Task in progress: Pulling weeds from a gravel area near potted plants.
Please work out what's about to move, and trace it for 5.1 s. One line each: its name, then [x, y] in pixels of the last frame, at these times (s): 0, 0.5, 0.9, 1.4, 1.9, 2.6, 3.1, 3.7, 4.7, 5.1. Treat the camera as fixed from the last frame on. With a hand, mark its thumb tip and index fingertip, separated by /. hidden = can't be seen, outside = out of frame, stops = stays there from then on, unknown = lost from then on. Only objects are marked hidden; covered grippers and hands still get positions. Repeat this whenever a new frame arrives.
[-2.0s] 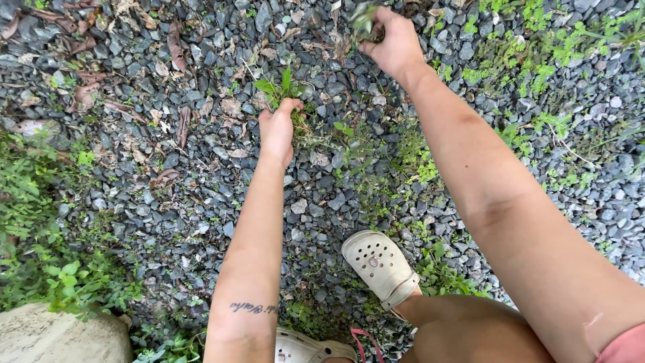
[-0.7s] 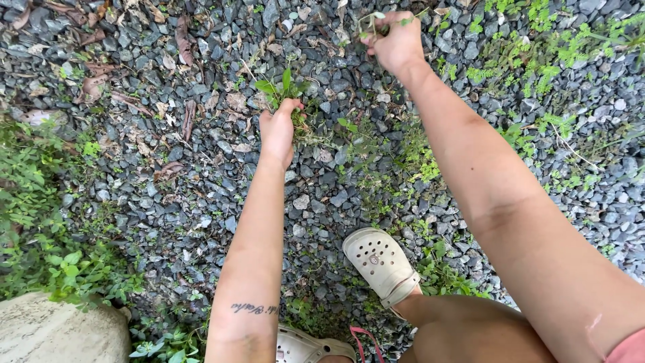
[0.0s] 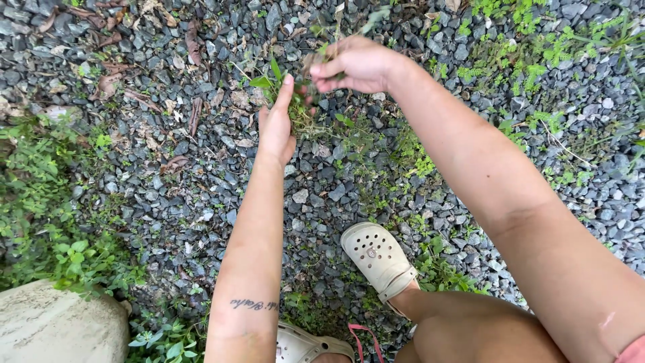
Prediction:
bunch of leafy weeds with roots: [276, 89] [299, 87] [292, 91] [298, 95] [294, 96] [255, 143] [178, 240] outside [0, 338] outside
thin weed sprig with pale leaves: [338, 42] [317, 72] hidden hidden hidden hidden hidden hidden hidden hidden
left hand: [290, 79]/[298, 87] [320, 91]/[309, 91] [304, 91]/[293, 92] [314, 99]/[306, 97] [308, 97]/[306, 95] [269, 140]/[264, 132] [189, 245]/[188, 220] outside [37, 343]/[41, 324] [17, 249]/[27, 236]
right hand: [316, 69]/[313, 67] [330, 109]/[318, 111] [330, 97]/[310, 83] [320, 100]/[323, 78] [311, 124]/[310, 80] [296, 196]/[283, 178] [255, 259]/[236, 238] [179, 296]/[162, 270] [127, 278]/[110, 253] [111, 182]/[94, 165]

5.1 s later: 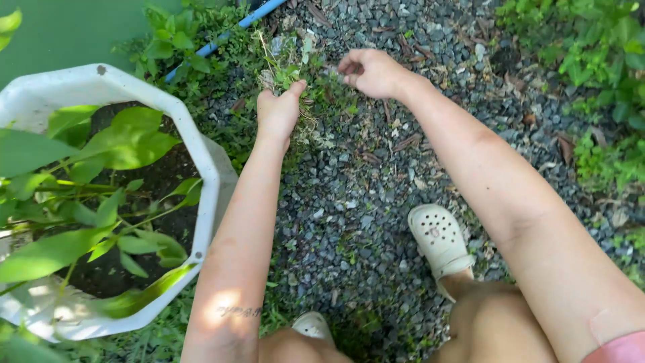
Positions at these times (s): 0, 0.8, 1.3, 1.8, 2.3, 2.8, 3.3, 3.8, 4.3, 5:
bunch of leafy weeds with roots: [285, 77] [265, 79] [250, 95] [269, 109] [282, 133] stops
small-leaved green weed clump: hidden [293, 58] [293, 58] [293, 58] [293, 58] [293, 58] [293, 58] [301, 67] [301, 65] [317, 40]
left hand: [302, 82]/[296, 85] [278, 81]/[264, 90] [261, 97]/[256, 106] [281, 108]/[280, 115] [295, 130]/[287, 134] [295, 134]/[293, 139] [296, 131]/[293, 136] [297, 133]/[291, 147] [298, 131]/[292, 145] [295, 132]/[292, 136]
right hand: [347, 81]/[342, 70] [330, 67]/[323, 60] [313, 71]/[304, 68] [308, 101]/[294, 102] [313, 116]/[304, 101] [314, 99]/[316, 92] [319, 98]/[318, 89] [316, 101]/[309, 79] [316, 86]/[311, 75] [327, 67]/[326, 61]

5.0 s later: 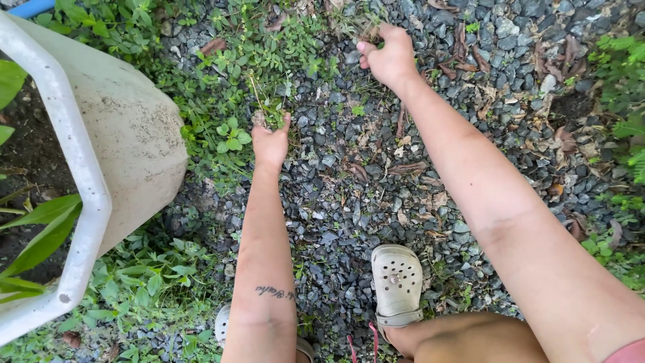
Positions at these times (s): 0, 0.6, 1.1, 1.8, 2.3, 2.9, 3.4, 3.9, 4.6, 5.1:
small-leaved green weed clump: [363, 26] [394, 12] [419, 11] [340, 86] [350, 87] [363, 76] [402, 32] [355, 69] [318, 93] [324, 90]
right hand: [361, 42]/[363, 31] [391, 21]/[387, 14] [403, 5]/outside [355, 112]/[339, 80] [361, 96]/[348, 82] [362, 84]/[355, 79] [398, 27]/[396, 22] [346, 84]/[346, 65] [330, 120]/[323, 79] [338, 106]/[322, 85]

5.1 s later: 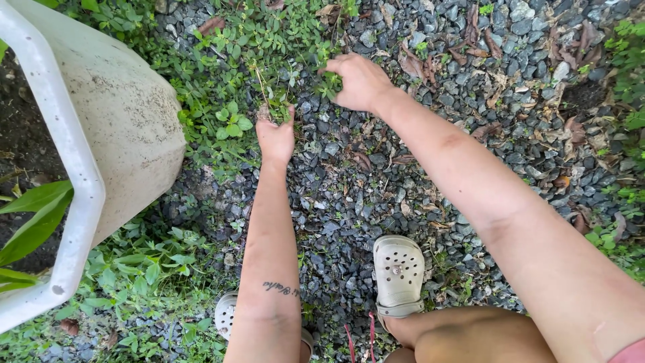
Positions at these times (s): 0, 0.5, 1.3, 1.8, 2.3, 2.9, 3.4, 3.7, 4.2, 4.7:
small-leaved green weed clump: [329, 79] [336, 71] [349, 62] [333, 79] [328, 19] [283, 42] [275, 44] [278, 48] [288, 45] [275, 43]
right hand: [341, 96]/[324, 75] [348, 84]/[332, 68] [339, 76]/[339, 71] [344, 91]/[327, 88] [325, 35]/[328, 27] [296, 56]/[287, 27] [303, 62]/[290, 31] [307, 61]/[293, 32] [317, 58]/[299, 32] [303, 65]/[300, 37]

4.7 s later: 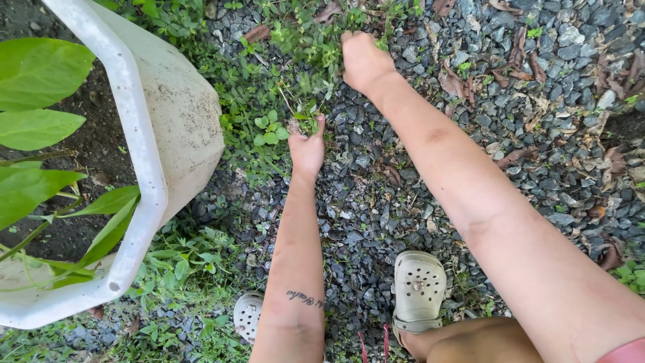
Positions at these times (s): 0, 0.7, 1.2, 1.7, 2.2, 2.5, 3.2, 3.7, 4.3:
bunch of leafy weeds with roots: [305, 119] [304, 120] [306, 119] [306, 119] [306, 120] [305, 118] [305, 115] [296, 77] [353, 95]
small-leaved green weed clump: [322, 50] [323, 55] [327, 56] [328, 56] [333, 54] [341, 49] [383, 44] [416, 29] [387, 88]
left hand: [322, 116]/[320, 117] [322, 117]/[319, 114] [322, 118]/[320, 116] [324, 118]/[323, 122] [324, 118]/[322, 117] [323, 117]/[322, 117] [321, 116]/[317, 111] [321, 82]/[303, 71] [373, 95]/[388, 77]
right hand: [349, 75]/[349, 45] [351, 72]/[351, 57] [347, 78]/[347, 55] [352, 76]/[344, 52] [350, 71]/[349, 47] [349, 65]/[363, 43] [390, 73]/[392, 66] [426, 67]/[437, 31] [389, 121]/[385, 66]

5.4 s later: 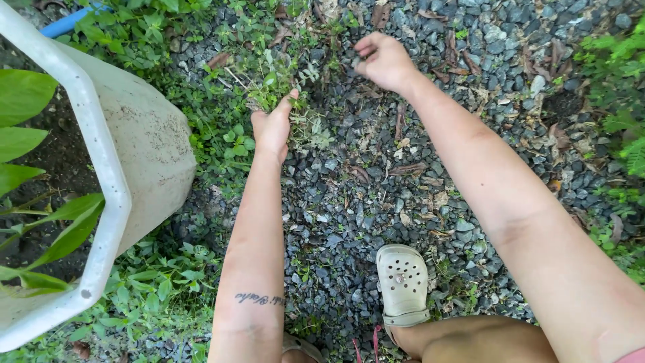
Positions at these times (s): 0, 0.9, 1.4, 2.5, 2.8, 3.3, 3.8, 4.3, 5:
bunch of leafy weeds with roots: [273, 91] [294, 102] [288, 102] [285, 103] [285, 102] [282, 103] [283, 106] stops
small-leaved green weed sprig: [338, 28] [332, 36] [322, 40] [357, 27] [371, 21] [310, 42] [302, 54] [305, 56] [319, 51]
left hand: [294, 95]/[286, 94] [309, 108]/[305, 111] [305, 109]/[303, 108] [301, 108]/[299, 108] [299, 107]/[298, 110] [298, 109]/[297, 111] stops
right hand: [357, 72]/[357, 52] [327, 59]/[336, 19] [320, 53]/[316, 21] [342, 37]/[350, 31] [357, 22]/[359, 20] [305, 60]/[310, 22] [312, 60]/[301, 48] [313, 60]/[296, 48] [315, 65]/[315, 55]

